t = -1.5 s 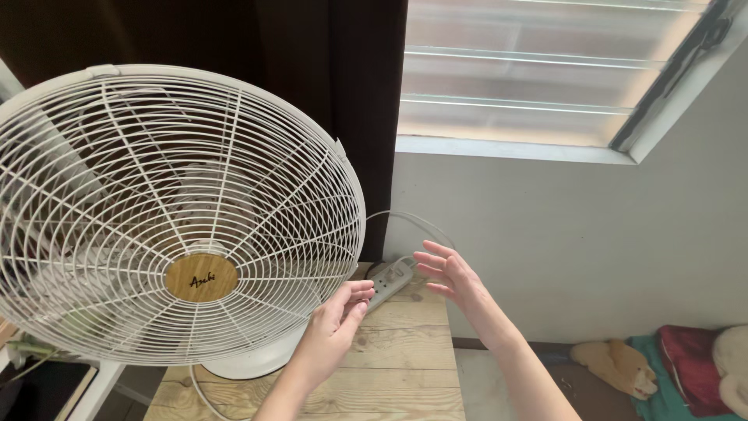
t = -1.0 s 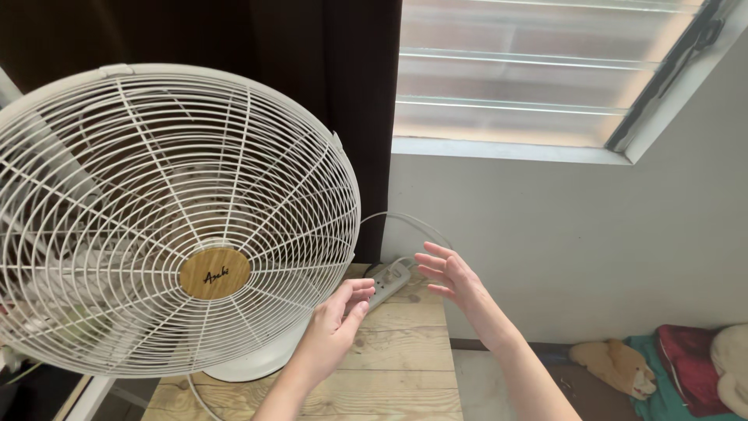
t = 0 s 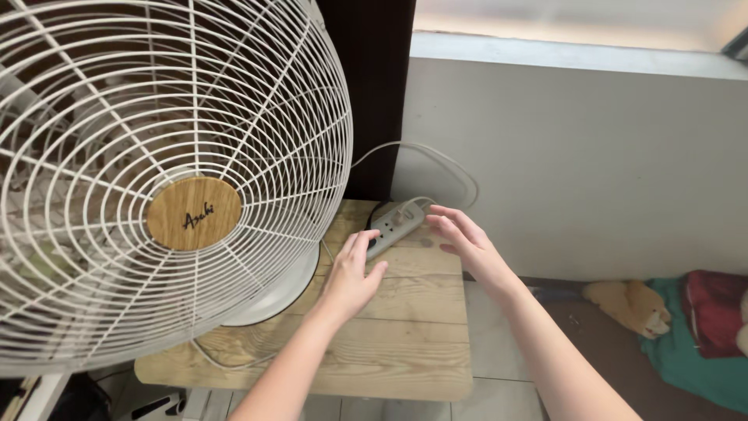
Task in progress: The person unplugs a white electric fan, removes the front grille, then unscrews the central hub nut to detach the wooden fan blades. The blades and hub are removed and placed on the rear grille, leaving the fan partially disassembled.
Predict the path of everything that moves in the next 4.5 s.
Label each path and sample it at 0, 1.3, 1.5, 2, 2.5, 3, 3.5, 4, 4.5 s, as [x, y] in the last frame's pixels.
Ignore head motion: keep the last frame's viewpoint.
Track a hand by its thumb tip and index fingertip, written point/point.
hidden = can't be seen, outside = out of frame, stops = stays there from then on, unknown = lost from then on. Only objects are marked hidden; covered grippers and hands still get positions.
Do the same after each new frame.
white power plug with cord: [400, 218] [396, 219] [397, 222] [403, 227] [403, 228] [404, 207] [413, 264] [411, 286] [407, 298]
left hand: [384, 263]/[375, 231] [387, 260]/[369, 224] [384, 267]/[374, 232] [385, 266]/[374, 236] [382, 263]/[374, 238] [377, 262]/[371, 242] [381, 277]/[371, 237] [371, 300]/[364, 275] [352, 304]/[344, 283]
right hand: [445, 220]/[432, 209] [394, 221]/[397, 217] [396, 225]/[400, 223] [398, 231]/[405, 225] [399, 236]/[403, 231] [401, 212]/[406, 208] [416, 263]/[419, 256] [408, 281]/[420, 280] [405, 286]/[423, 284]

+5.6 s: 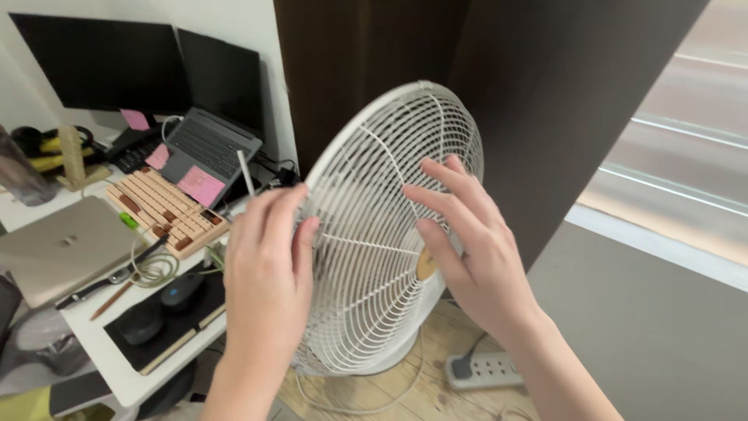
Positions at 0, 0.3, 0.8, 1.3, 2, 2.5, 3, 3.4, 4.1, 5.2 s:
white electric fan with wire grille: [386, 240] [384, 246] [391, 249] [395, 254] [393, 254] [390, 253] [396, 253] [395, 254] [402, 247] [417, 249]
left hand: [314, 218]/[302, 188] [284, 233]/[300, 190] [288, 228]/[306, 192] [293, 216]/[302, 196] [289, 218]/[295, 208] [292, 217]/[296, 207] [276, 210]/[283, 199] [294, 213]/[295, 199] [298, 256]/[287, 220] [358, 272]/[299, 231]
right hand: [420, 223]/[408, 192] [351, 198]/[339, 162] [331, 187]/[319, 150] [331, 188]/[320, 161] [326, 185]/[316, 159] [332, 180]/[321, 163] [334, 187]/[320, 169] [338, 189]/[322, 171] [298, 220]/[310, 172] [293, 213]/[306, 218]

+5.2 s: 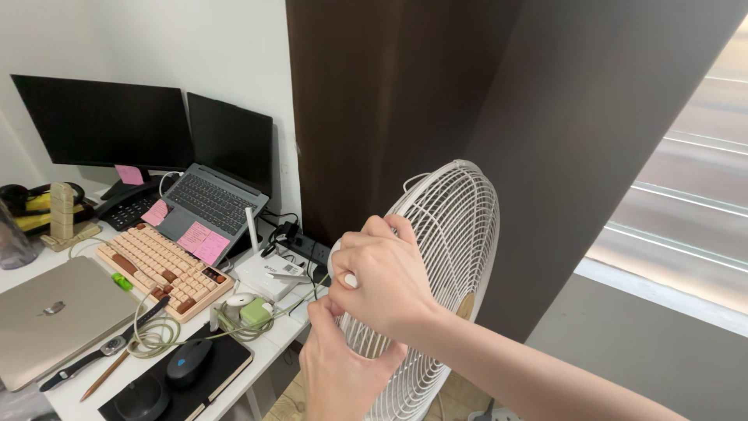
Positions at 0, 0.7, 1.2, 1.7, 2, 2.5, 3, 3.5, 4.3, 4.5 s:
white electric fan with wire grille: [421, 292] [419, 307] [415, 306] [411, 297] [413, 302] [411, 297] [433, 276] [436, 283] [415, 306] [406, 312]
left hand: [404, 339]/[341, 299] [403, 327]/[328, 273] [404, 338]/[367, 287] [397, 336]/[358, 279] [396, 337]/[359, 280] [398, 343]/[350, 263] [458, 225]/[416, 190] [441, 262]/[412, 186] [449, 250]/[419, 187] [449, 255]/[409, 173]
right hand: [345, 286]/[359, 291] [324, 275]/[340, 264] [304, 320]/[354, 293] [305, 298]/[351, 292] [306, 293]/[352, 289] [379, 198]/[374, 208] [466, 150]/[449, 166] [443, 150]/[454, 174] [459, 197]/[460, 182] [463, 206]/[465, 180]

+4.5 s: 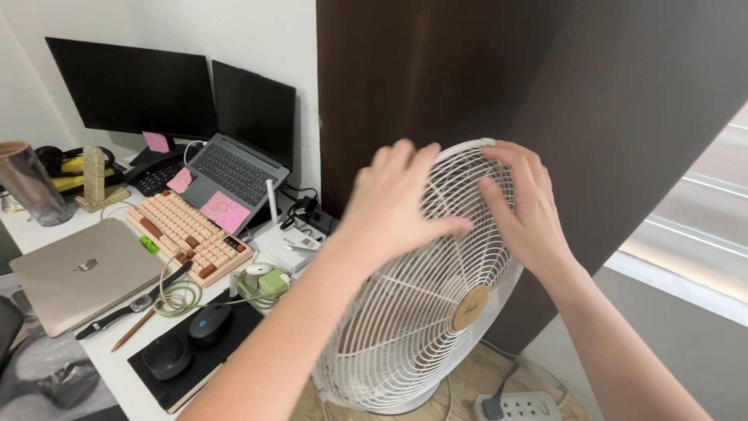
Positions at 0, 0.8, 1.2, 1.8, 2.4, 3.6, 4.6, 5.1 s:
white electric fan with wire grille: [421, 287] [424, 266] [421, 257] [412, 265] [419, 258] [411, 273] [378, 262] [371, 259]
left hand: [469, 232]/[434, 144] [318, 365]/[320, 386] [316, 362]/[321, 377] [310, 356]/[314, 378] [313, 362]/[306, 371] [415, 410]/[403, 391] [426, 371]/[418, 357] [431, 375]/[417, 356]
right hand: [488, 182]/[491, 155] [278, 361]/[289, 336] [295, 353]/[303, 335] [288, 357]/[301, 336] [293, 352]/[309, 337] [438, 408]/[435, 389] [442, 348]/[443, 335] [442, 341]/[432, 336]

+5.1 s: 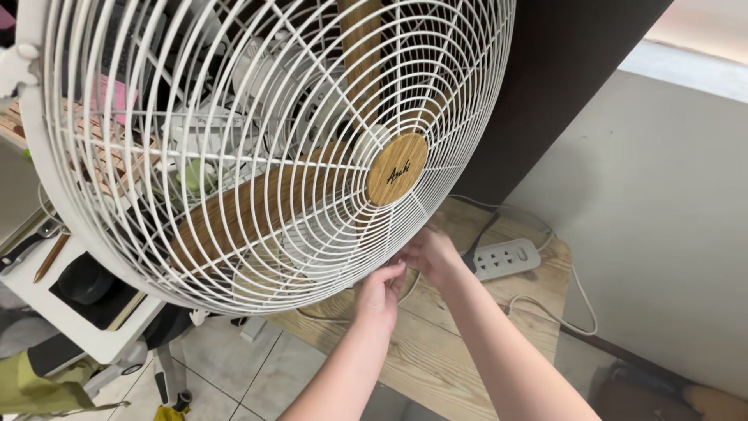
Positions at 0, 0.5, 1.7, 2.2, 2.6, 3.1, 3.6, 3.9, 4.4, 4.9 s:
white electric fan with wire grille: [304, 146] [291, 145] [301, 154] [321, 156] [317, 153] [311, 149] [314, 149] [313, 145] [302, 138] [289, 133]
left hand: [398, 268]/[383, 250] [381, 273]/[368, 260] [430, 233]/[417, 223] [430, 236]/[417, 225] [427, 239]/[414, 226] [419, 244]/[409, 230] [422, 246]/[412, 229] [422, 246]/[413, 230] [420, 255]/[410, 232] [410, 264]/[377, 248]
right hand: [410, 228]/[401, 223] [447, 194]/[446, 184] [465, 166]/[457, 160] [470, 179]/[462, 167] [473, 184]/[458, 176] [471, 192]/[464, 178] [467, 191]/[460, 194] [468, 196]/[460, 193] [461, 201]/[457, 191] [467, 199]/[456, 193]

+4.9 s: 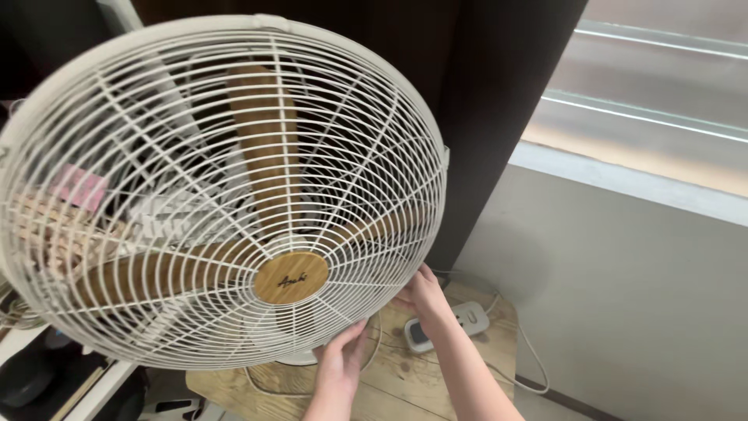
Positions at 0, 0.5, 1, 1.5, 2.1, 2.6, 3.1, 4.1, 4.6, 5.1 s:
left hand: [357, 330]/[330, 313] [325, 350]/[290, 330] [324, 352]/[287, 338] [350, 322]/[349, 316] [385, 232]/[409, 246] [387, 239]/[407, 240] [385, 240]/[409, 245] [385, 242]/[408, 245] [386, 245]/[403, 245] [378, 261]/[394, 280]
right hand: [410, 267]/[402, 260] [414, 269]/[402, 267] [457, 197]/[452, 187] [455, 175]/[448, 167] [449, 137]/[445, 156] [454, 148]/[442, 163] [450, 147]/[444, 157] [457, 156]/[433, 148] [463, 160]/[451, 159] [462, 154]/[450, 157]

